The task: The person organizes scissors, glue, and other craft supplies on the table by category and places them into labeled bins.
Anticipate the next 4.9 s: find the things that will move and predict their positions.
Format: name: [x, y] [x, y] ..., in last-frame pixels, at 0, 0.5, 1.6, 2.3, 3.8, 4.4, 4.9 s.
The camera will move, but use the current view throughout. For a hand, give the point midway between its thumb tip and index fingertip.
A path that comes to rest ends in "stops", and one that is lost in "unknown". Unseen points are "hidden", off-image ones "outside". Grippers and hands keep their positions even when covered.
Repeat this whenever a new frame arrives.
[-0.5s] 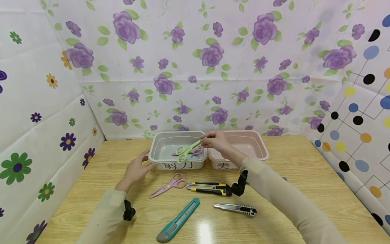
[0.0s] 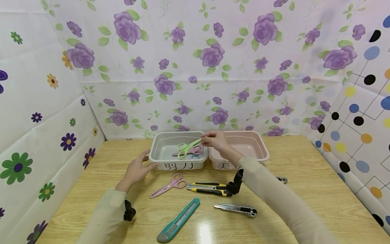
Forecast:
light green scissors: [188, 148] [188, 150] [189, 154] [187, 155] [173, 159] stops
right hand: [199, 137] [198, 141] [194, 148] [191, 148] [179, 168] [174, 179] [175, 179]

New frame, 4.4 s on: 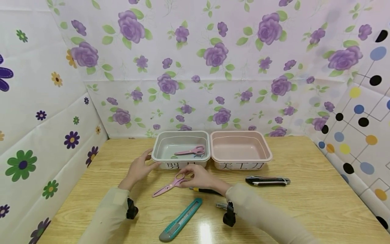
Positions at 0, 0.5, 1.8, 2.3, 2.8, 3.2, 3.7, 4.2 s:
pink scissors: [172, 185] [172, 185] [171, 186] [171, 188] [174, 186] [176, 184] [181, 179] [186, 173]
right hand: [177, 178] [178, 179] [176, 179] [176, 180] [178, 179] [180, 178] [185, 174] [190, 166]

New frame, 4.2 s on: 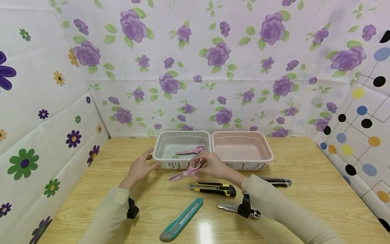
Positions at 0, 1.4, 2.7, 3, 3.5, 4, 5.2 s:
pink scissors: [187, 173] [195, 149] [191, 152] stops
right hand: [191, 166] [199, 144] [192, 149] [192, 149] [192, 143] [198, 142] [220, 170]

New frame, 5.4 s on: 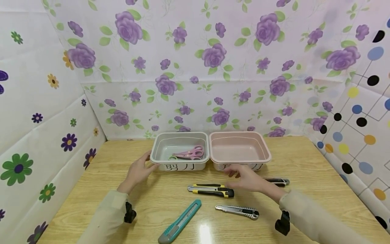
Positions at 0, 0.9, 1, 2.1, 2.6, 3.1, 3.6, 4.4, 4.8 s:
yellow and black utility knife: [211, 190] [211, 190] [211, 190] [211, 188] [212, 187] [213, 185] [218, 183] [230, 167] [236, 160]
right hand: [220, 177] [220, 188] [219, 188] [216, 186] [218, 185] [219, 181] [223, 179] [235, 163] [240, 156]

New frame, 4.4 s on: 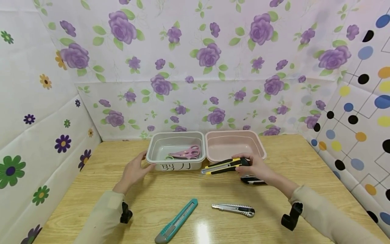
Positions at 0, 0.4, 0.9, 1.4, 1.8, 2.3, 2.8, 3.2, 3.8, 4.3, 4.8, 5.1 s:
yellow and black utility knife: [225, 166] [231, 159] [236, 151] [241, 144] [244, 143] [243, 148] [239, 150] [238, 150] [238, 150] [236, 151] stops
right hand: [231, 162] [236, 155] [240, 147] [245, 141] [248, 139] [245, 144] [240, 146] stops

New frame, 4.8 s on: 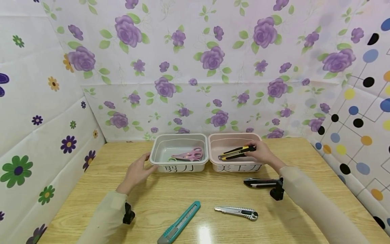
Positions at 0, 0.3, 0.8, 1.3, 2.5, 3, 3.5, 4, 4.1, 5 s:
right hand: [241, 149] [241, 149] [240, 148] [243, 147] [268, 165] [272, 174] [268, 180] stops

